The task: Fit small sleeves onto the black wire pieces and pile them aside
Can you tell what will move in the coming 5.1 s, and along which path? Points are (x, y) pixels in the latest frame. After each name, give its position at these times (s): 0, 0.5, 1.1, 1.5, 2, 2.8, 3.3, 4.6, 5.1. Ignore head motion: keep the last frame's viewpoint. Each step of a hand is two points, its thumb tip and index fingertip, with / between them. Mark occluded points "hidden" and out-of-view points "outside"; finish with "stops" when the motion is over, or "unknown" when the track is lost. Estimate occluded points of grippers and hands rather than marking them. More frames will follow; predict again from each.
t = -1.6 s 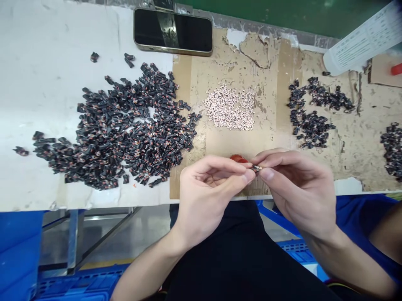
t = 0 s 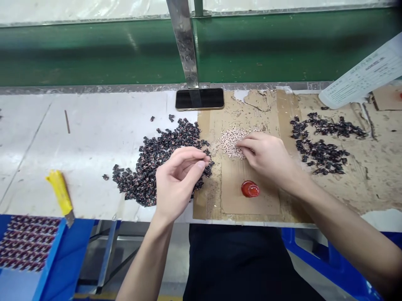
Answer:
black wire piece: (207, 161) hidden hidden hidden hidden (259, 196) (260, 198) (264, 200) (263, 195)
small pale sleeve: hidden (262, 158) (259, 179) (260, 188) (260, 194) (271, 195) (264, 198) hidden hidden
left hand: (206, 161)/(206, 160) (230, 172)/(233, 167) (255, 183)/(260, 187) (255, 191)/(258, 197) (237, 184)/(232, 183) (259, 198)/(259, 189) (260, 200)/(257, 190) (277, 209)/(254, 201) (282, 205)/(248, 198)
right hand: (244, 146)/(236, 151) (259, 161)/(261, 155) (261, 182)/(260, 173) (259, 191)/(260, 190) (263, 196)/(261, 195) (271, 197)/(271, 194) (265, 199)/(264, 198) (268, 201)/(268, 200) (261, 205)/(266, 199)

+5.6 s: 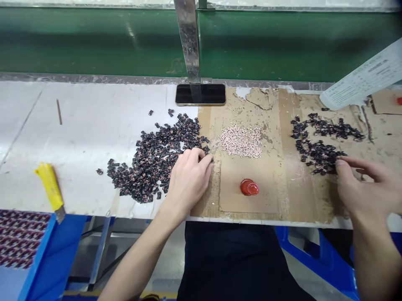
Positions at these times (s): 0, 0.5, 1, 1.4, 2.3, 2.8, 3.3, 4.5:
black wire piece: hidden hidden (236, 176) hidden hidden hidden hidden (251, 195)
small pale sleeve: hidden hidden hidden (262, 151) hidden hidden hidden (269, 197)
left hand: (208, 163)/(210, 160) (210, 164)/(208, 168) (201, 155)/(207, 156) (236, 178)/(239, 179) (262, 190)/(276, 188) (257, 186)/(262, 189) (263, 197)/(259, 204) (252, 196)/(249, 194)
right hand: (338, 164)/(342, 156) (245, 150)/(240, 145) (246, 144)/(239, 145) (263, 154)/(266, 148) (274, 181)/(280, 172) (265, 188)/(265, 184) (263, 199)/(260, 197) (269, 198)/(268, 197)

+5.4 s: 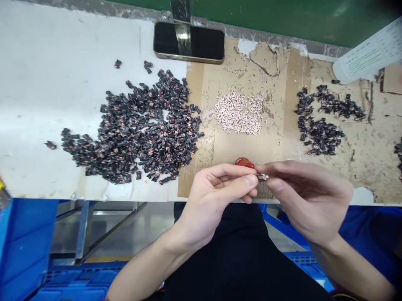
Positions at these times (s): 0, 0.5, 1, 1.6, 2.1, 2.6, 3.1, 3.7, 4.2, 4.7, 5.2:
small pale sleeve: hidden hidden hidden hidden (252, 107) (261, 130) hidden hidden hidden hidden hidden
left hand: (259, 174)/(254, 174) (226, 148)/(217, 115) (171, 117)/(178, 115) (188, 127)/(172, 131) (222, 125)/(224, 120) (254, 138)/(267, 132) (254, 106)/(260, 105) (201, 88)/(200, 81) (228, 115)/(235, 106) (260, 146)/(274, 143) (255, 184)/(261, 179)
right hand: (258, 180)/(266, 169) (307, 160)/(296, 163) unknown

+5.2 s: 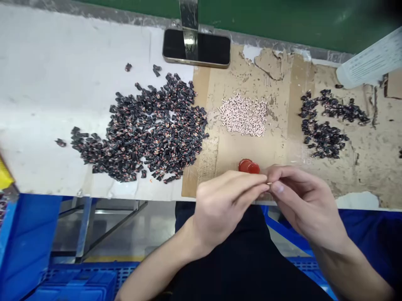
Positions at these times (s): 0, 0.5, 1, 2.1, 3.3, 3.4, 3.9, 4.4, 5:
black wire piece: hidden hidden (247, 172) (264, 182) hidden hidden hidden hidden hidden
small pale sleeve: (269, 184) (259, 174) (266, 177) (267, 183) hidden hidden hidden hidden hidden
left hand: (264, 186)/(269, 181) (239, 176)/(238, 168) (245, 176)/(249, 167) (265, 184)/(262, 181) (172, 139)/(178, 137) (172, 138)/(176, 135) (157, 125)/(158, 116) (222, 152)/(222, 154) (256, 157)/(276, 153)
right hand: (270, 183)/(270, 181) (263, 177)/(260, 174) (267, 178)/(267, 178) (265, 185)/(268, 179) unknown

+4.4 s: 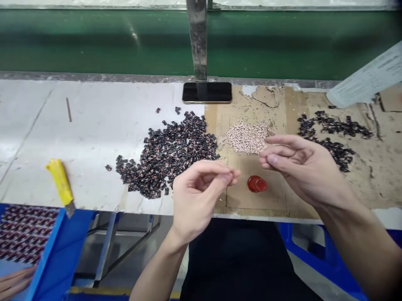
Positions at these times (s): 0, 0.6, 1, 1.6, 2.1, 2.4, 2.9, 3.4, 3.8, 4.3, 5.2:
black wire piece: hidden hidden hidden hidden hidden hidden hidden (259, 187) (262, 189) (262, 188) (294, 185)
left hand: (231, 172)/(231, 173) (258, 174)/(274, 171) (251, 174)/(262, 170) (281, 197)/(268, 190) (288, 202)/(277, 194) (257, 185)/(256, 185) (234, 180)/(233, 179) (260, 190)/(255, 187) (264, 194)/(261, 191) (265, 192)/(258, 188) (209, 176)/(204, 156)
right hand: (264, 157)/(264, 142) (266, 171)/(264, 153) (279, 179)/(267, 160) (267, 187)/(268, 187) (269, 193)/(272, 191) (277, 190)/(279, 187) (270, 190)/(268, 190) (272, 188)/(271, 188) (268, 190)/(267, 189) (264, 194)/(266, 188) unknown

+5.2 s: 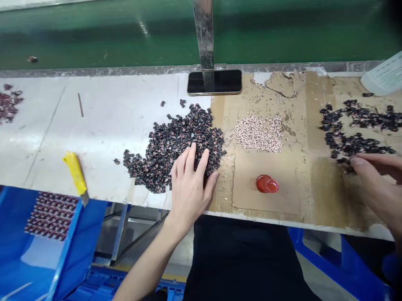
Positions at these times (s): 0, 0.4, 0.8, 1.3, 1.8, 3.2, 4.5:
black wire piece: (314, 190) (332, 189) (324, 206) (323, 208) (312, 208) hidden hidden
small pale sleeve: hidden hidden (328, 206) (326, 207) (315, 208) hidden hidden
left hand: (215, 173)/(210, 152) (232, 172)/(238, 164) (313, 225)/(329, 218) (307, 229)/(328, 220) (296, 219)/(315, 217) (227, 167)/(226, 164) (275, 181)/(288, 177)

